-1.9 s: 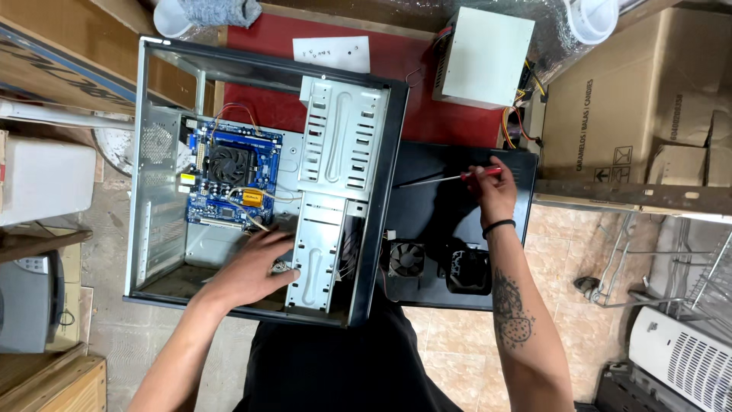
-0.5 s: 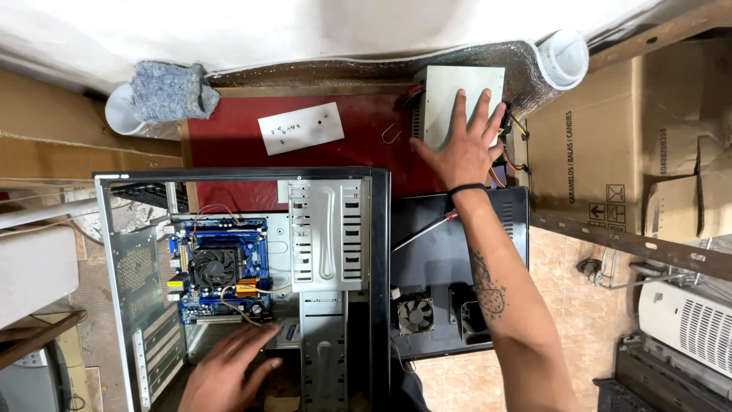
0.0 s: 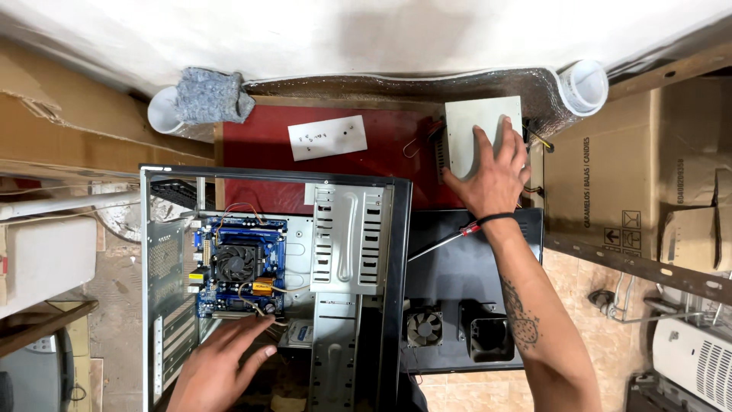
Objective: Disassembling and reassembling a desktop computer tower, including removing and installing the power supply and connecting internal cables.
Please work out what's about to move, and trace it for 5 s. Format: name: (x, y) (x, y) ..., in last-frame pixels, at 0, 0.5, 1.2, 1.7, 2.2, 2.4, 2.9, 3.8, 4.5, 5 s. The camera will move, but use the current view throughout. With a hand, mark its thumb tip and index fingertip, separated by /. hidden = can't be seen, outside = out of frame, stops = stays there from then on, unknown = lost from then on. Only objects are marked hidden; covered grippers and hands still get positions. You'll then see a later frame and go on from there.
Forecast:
small metal screw: hidden hidden hidden hidden hidden hidden hidden (317, 143) (383, 149) (429, 276)
hard disk drive: (299, 334) (299, 334) (299, 334) (299, 334) (299, 334) (299, 334) (299, 334) (299, 334) (305, 325) (309, 318)
left hand: (271, 351)/(272, 317) (268, 343)/(269, 312) (249, 325)/(252, 308) (244, 321)/(244, 309) (243, 320)/(244, 309) (243, 320)/(243, 308) (246, 323)/(245, 310) (247, 326)/(248, 315) (311, 310)/(313, 296) (329, 292)/(319, 285)
right hand: (446, 174)/(475, 131) (443, 184)/(467, 145) (372, 134)/(368, 130) (350, 135)/(349, 132) (332, 135)/(331, 131) (328, 140)/(327, 134) (326, 141)/(328, 138) (319, 143)/(323, 140) (390, 152)/(392, 158) (430, 276)/(432, 276)

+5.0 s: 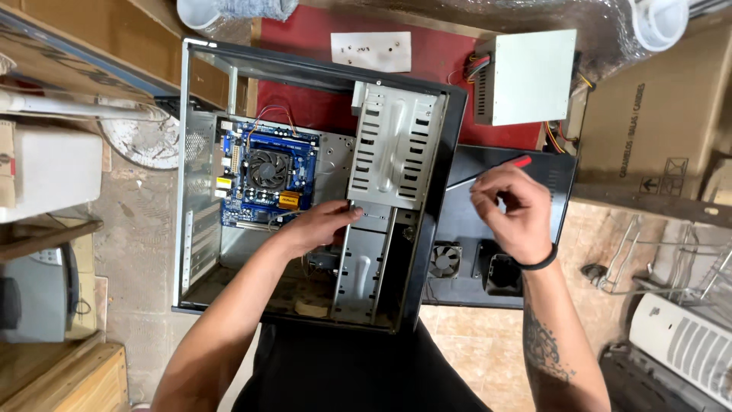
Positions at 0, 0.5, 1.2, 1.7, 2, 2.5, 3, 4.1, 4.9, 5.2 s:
red-handled screwdriver: (485, 176) (485, 176) (485, 176) (485, 176) (485, 176) (485, 176) (485, 176) (496, 181) (436, 278) (422, 268)
small metal screw: (474, 191) (395, 219) (391, 215) (395, 211) (396, 208) (395, 209) (395, 208) hidden hidden hidden
left hand: (362, 207)/(345, 207) (369, 204)/(376, 210) (374, 205)/(376, 214) (374, 205)/(375, 211) (376, 202)/(376, 208) (372, 200)/(372, 205) (374, 200)/(374, 202) (364, 206)/(354, 213) (369, 205)/(368, 215) (371, 204)/(369, 211)
right hand: (474, 193)/(477, 191) (398, 228)/(400, 228) (394, 217)/(398, 220) (400, 215)/(403, 214) (402, 215)/(405, 213) (401, 215)/(404, 212) (402, 213)/(404, 209) (505, 165)/(504, 171) (437, 270)/(472, 273) (418, 262)/(444, 267)

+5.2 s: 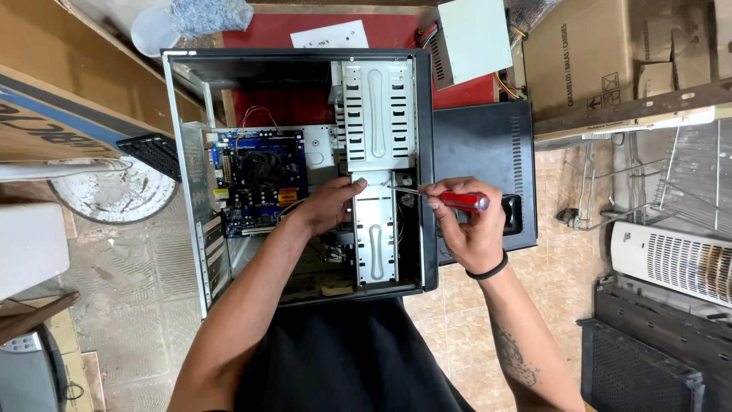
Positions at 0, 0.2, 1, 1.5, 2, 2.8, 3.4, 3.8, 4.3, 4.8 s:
red-handled screwdriver: (437, 195) (435, 193) (447, 191) (434, 193) (434, 191) (420, 191) (413, 197) (414, 187) (409, 199) (419, 205)
left hand: (365, 178)/(363, 189) (362, 180)/(360, 187) (359, 181)/(360, 190) (361, 178)/(362, 190) (360, 179)/(360, 189) (368, 178)/(369, 189) (368, 177)/(370, 190) (365, 178)/(366, 190) (355, 195)/(344, 182) (441, 207)/(437, 202)
right hand: (430, 199)/(454, 193) (430, 196)/(455, 190) (442, 191)/(470, 185) (431, 194)/(455, 188) (432, 195)/(455, 188) (403, 188)/(448, 151) (407, 201)/(398, 188) (400, 186)/(411, 184) (394, 196)/(418, 203) (404, 191)/(416, 183)

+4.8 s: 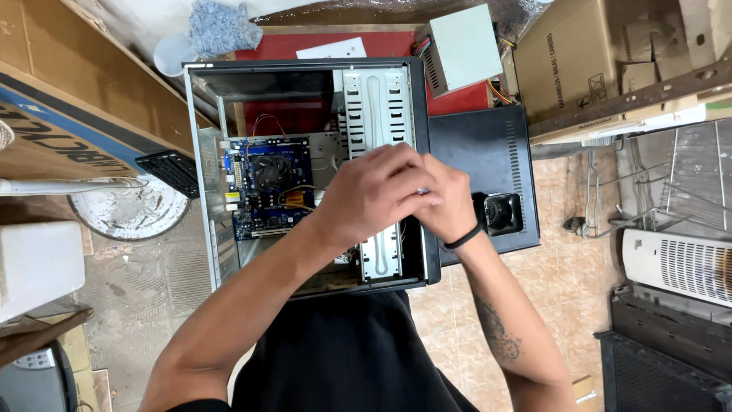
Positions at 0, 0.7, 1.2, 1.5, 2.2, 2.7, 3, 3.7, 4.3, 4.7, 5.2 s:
left hand: (438, 192)/(433, 186) (426, 196)/(441, 190) (434, 184)/(435, 180) (431, 190)/(444, 171) (372, 175)/(373, 184) (370, 185)/(371, 189) (370, 184)/(373, 190) (376, 190)/(378, 196) stops
right hand: (405, 186)/(416, 178) (407, 189)/(423, 189) (409, 183)/(406, 165) (416, 190)/(412, 175) (417, 201)/(415, 188) (427, 205)/(424, 213) (434, 184)/(440, 173) (437, 207)/(451, 202) (433, 211)/(453, 215) (439, 201)/(436, 197) (448, 204)/(449, 173)

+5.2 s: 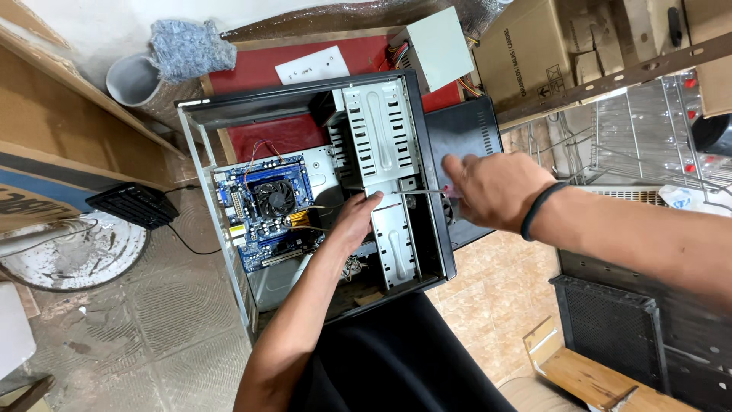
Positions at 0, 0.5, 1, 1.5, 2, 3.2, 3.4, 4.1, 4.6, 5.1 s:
red-handled screwdriver: (441, 191) (443, 183) (437, 183) (430, 187) (445, 189) (458, 188) (449, 186) (447, 184) (452, 182) (460, 185)
left hand: (380, 194)/(377, 199) (379, 194)/(375, 200) (379, 193)/(377, 201) (372, 191)/(368, 196) (365, 192)/(363, 196) (397, 179)/(376, 183) (394, 180)/(373, 185) (390, 183)/(382, 189) (384, 184)/(379, 191) (372, 188)/(362, 191)
right hand: (466, 203)/(462, 175) (465, 199)/(476, 171) (433, 163)/(424, 153) (429, 198)/(431, 173) (436, 200)/(433, 179) (448, 196)/(442, 169) (442, 186)/(449, 167) (434, 185)/(442, 163) (438, 186)/(449, 154) (452, 196)/(440, 180)

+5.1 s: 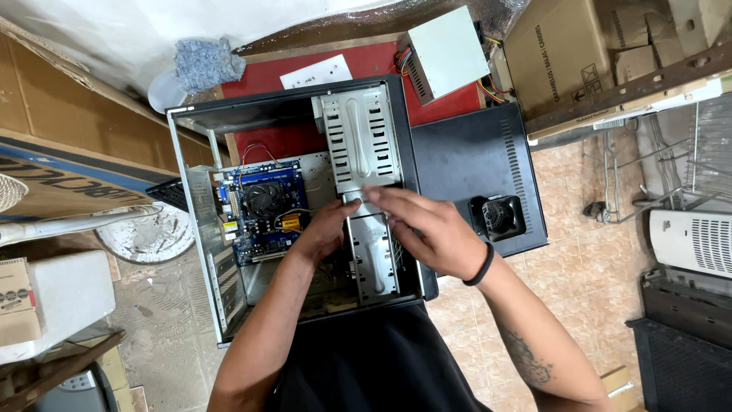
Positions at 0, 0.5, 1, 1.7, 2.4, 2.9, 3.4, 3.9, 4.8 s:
red-handled screwdriver: (395, 204) (415, 193) (473, 190) (446, 193) (410, 198) (404, 203) (392, 207) (535, 137) (467, 150)
left hand: (359, 198)/(356, 201) (377, 193)/(353, 200) (362, 206)/(352, 206) (353, 204)/(340, 206) (368, 201)/(361, 205) (362, 203)/(347, 205) (369, 202)/(346, 201) (369, 205)/(356, 200) (253, 265)/(250, 258)
right hand: (390, 215)/(368, 197) (401, 187)/(417, 182) (487, 166)/(501, 173) (452, 201)/(463, 168) (409, 202)/(401, 182) (402, 212)/(393, 193) (383, 228)/(366, 208) (593, 103)/(601, 101) (481, 145)/(493, 145)

